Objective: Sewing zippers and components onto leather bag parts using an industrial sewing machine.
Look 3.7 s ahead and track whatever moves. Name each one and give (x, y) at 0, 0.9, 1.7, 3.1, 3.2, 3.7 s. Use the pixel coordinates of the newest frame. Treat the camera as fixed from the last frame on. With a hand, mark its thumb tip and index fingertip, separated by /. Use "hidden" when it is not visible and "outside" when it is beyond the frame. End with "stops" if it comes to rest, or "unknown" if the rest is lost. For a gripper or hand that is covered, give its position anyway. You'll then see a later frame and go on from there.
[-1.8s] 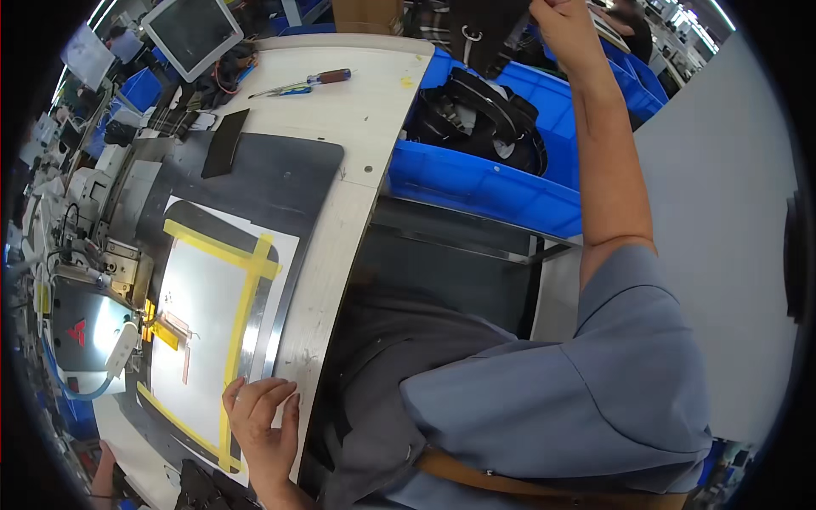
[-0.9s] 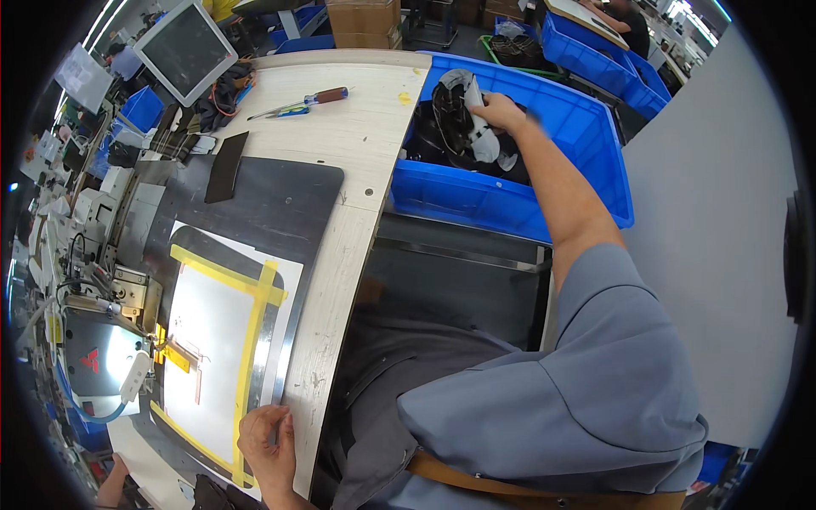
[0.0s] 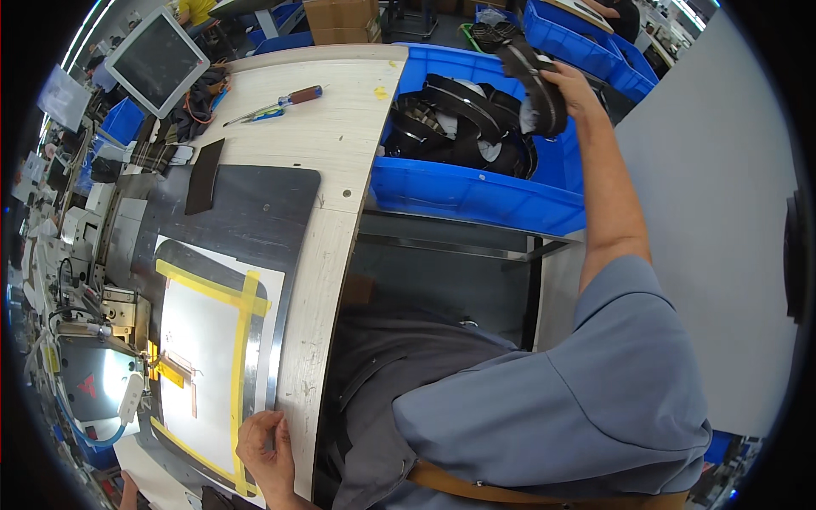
black zippered bag loop with plaid and grey lining: (535, 89) (547, 153) hidden hidden hidden hidden
black zippered bag loop with plaid and grey lining: (465, 105) (492, 55) (442, 142) (483, 134) (483, 134) hidden
left hand: (282, 422)/(278, 421) (279, 428)/(275, 425) (274, 439)/(268, 435) (163, 493)/(164, 490) (164, 483)/(165, 482) (223, 416)/(219, 421)
right hand: (539, 73)/(531, 66) (509, 25)/(509, 31) (423, 121)/(417, 112) outside outside (232, 410)/(239, 397)

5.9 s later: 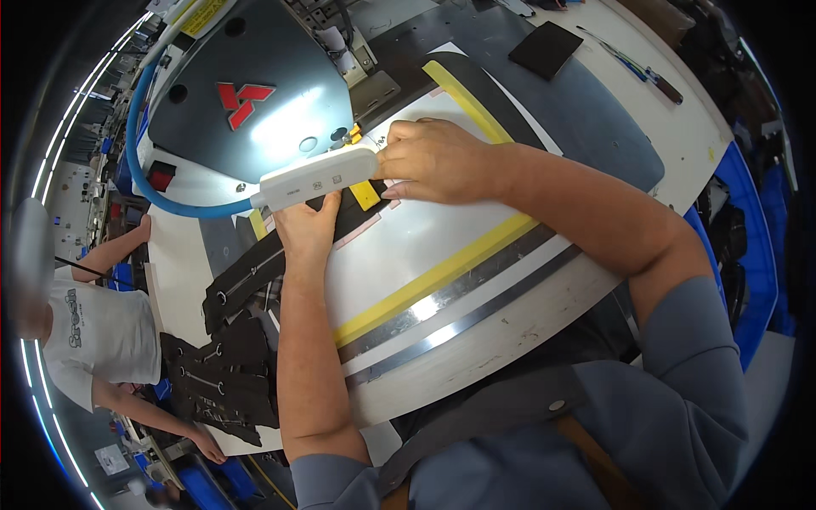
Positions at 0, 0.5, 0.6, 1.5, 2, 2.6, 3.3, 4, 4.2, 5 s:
long black zipper panel with metal rings: (270, 259) (274, 256) (274, 256) (273, 259) (273, 259) (271, 261) (280, 251) (282, 248) (289, 240) (271, 257)
left hand: (333, 182)/(320, 178) (332, 183)/(315, 176) (330, 184)/(314, 175) (351, 210)/(348, 202) (346, 210)/(345, 202) (345, 210)/(344, 201) (354, 160)/(344, 167) (367, 213)/(345, 178) stops
right hand: (395, 197)/(376, 176) (387, 186)/(381, 175) (388, 184)/(380, 173) (393, 185)/(382, 178) (393, 183)/(383, 178) (393, 180)/(385, 176) (394, 150)/(426, 149) (453, 90)/(456, 77) (536, 72)/(539, 46) (545, 79)/(559, 67)

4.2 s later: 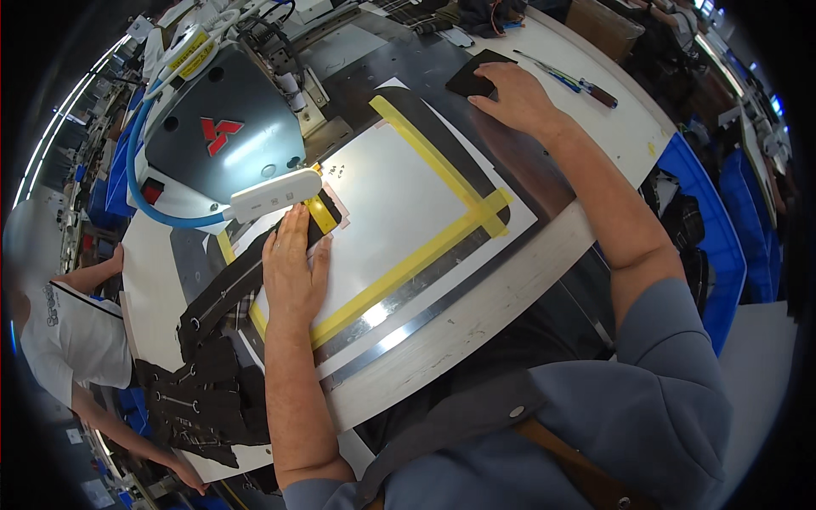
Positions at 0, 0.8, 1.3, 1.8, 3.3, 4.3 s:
long black zipper panel with metal rings: (255, 261) (239, 279) (241, 278) (240, 279) (245, 272) (254, 265)
small black leather piece: (477, 75) (471, 76) (470, 76) (467, 79) (350, 203) (349, 195)
left hand: (324, 239)/(304, 208) (328, 236)/(308, 207) (332, 231)/(311, 204) (331, 232)/(311, 205) (329, 233)/(308, 212) (348, 243)/(331, 210)
right hand: (473, 98)/(477, 74) (483, 103)/(496, 91) (480, 97)/(480, 79) (476, 89)/(484, 87) (368, 194)/(341, 196) (353, 191)/(331, 192)

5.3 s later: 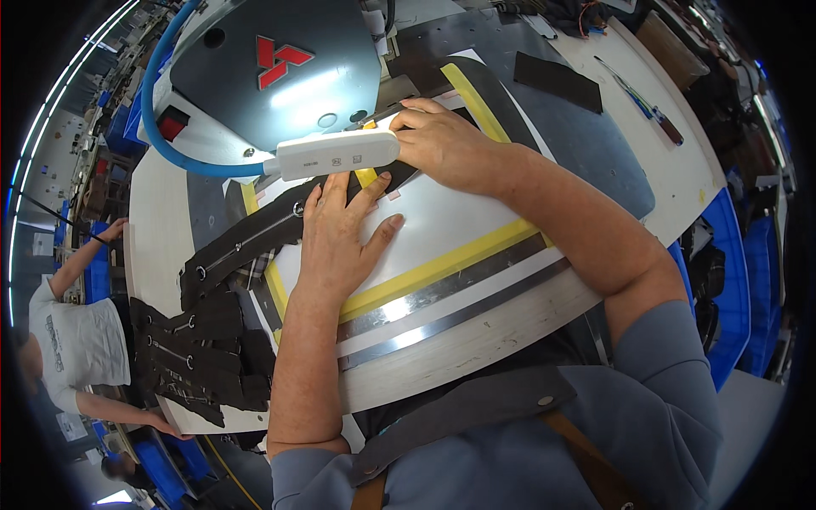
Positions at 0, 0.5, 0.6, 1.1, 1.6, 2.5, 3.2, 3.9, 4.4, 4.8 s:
long black zipper panel with metal rings: (281, 221) (274, 223) (272, 222) (271, 224) (273, 219) (258, 200) (271, 183) (289, 215) (223, 337) (300, 283)
small black leather piece: (411, 163) (403, 160) (404, 158) (408, 159) (405, 156) (406, 108) (390, 113) (409, 148) (409, 348) (413, 275)
left hand: (395, 220)/(384, 178) (400, 219)/(383, 177) (398, 218)/(382, 176) (399, 220)/(383, 176) (395, 214)/(380, 170) (379, 202)/(377, 168) (284, 182)/(262, 160) (275, 241)/(256, 230) (70, 331)/(71, 308) (194, 304)/(161, 302)
right hand: (405, 159)/(384, 158) (405, 157)/(384, 158) (403, 157)/(384, 160) (403, 157)/(384, 158) (400, 154)/(382, 153) (394, 131)/(370, 127) (398, 125)/(371, 117) (427, 180)/(412, 158) (375, 378)/(311, 333) (387, 278)/(390, 267)

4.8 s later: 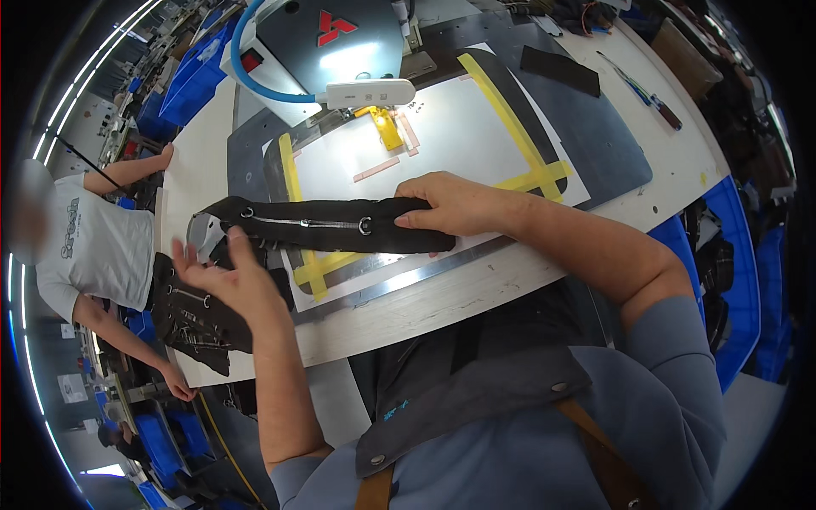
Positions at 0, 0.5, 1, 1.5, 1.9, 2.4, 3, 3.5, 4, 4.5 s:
long black zipper panel with metal rings: (325, 224) (303, 206) (294, 203) (291, 194) (281, 194) (294, 179) stops
left hand: (227, 229)/(195, 227) (383, 158)/(366, 164) (373, 161)/(357, 165) (364, 154)/(353, 155) (361, 144)/(343, 139) (372, 167)/(372, 146) (382, 168)/(376, 148) (369, 165)/(370, 150) (372, 164)/(370, 148) (363, 164)/(366, 152)
right hand: (403, 224)/(407, 219) (422, 156)/(426, 146) (402, 119)/(408, 112) (399, 124)/(403, 118) (435, 110)/(434, 101) (412, 156)/(401, 139) (410, 158)/(394, 135) (416, 144)/(408, 138) (418, 144)/(409, 137) (422, 139)/(413, 135)

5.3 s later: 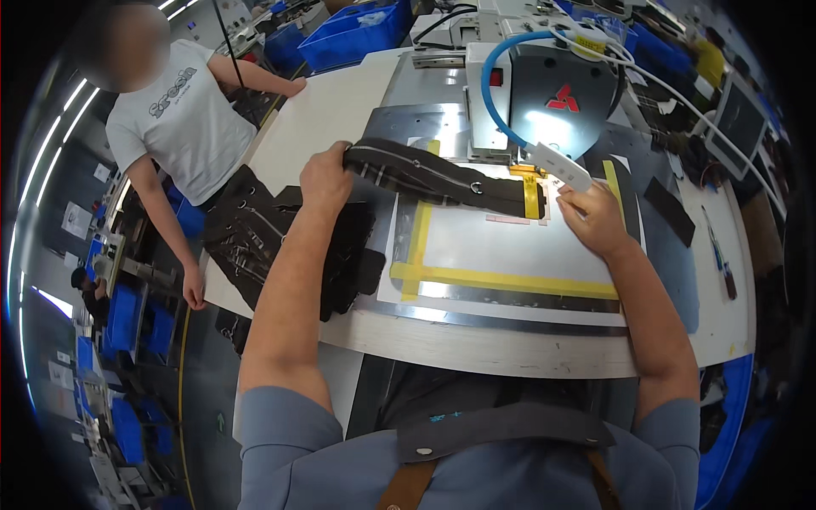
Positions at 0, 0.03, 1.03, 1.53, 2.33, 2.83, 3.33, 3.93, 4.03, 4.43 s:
long black zipper panel with metal rings: (436, 176) (435, 169) (477, 194) (494, 213) (512, 220) (516, 228) (519, 234) stops
left hand: (342, 166)/(343, 147) (346, 159)/(347, 139) (463, 253)/(486, 213) (561, 262)/(563, 255) (502, 205)/(508, 193) (515, 212)/(523, 192) (515, 215)/(532, 205) stops
right hand: (564, 202)/(564, 200) (561, 207)/(561, 203) (552, 230)/(528, 230) (583, 202)/(575, 196) (560, 220)/(556, 201) (556, 220)/(547, 197) (553, 222)/(542, 206) (555, 222)/(548, 214) (554, 220)/(547, 212) (551, 221)/(541, 210)

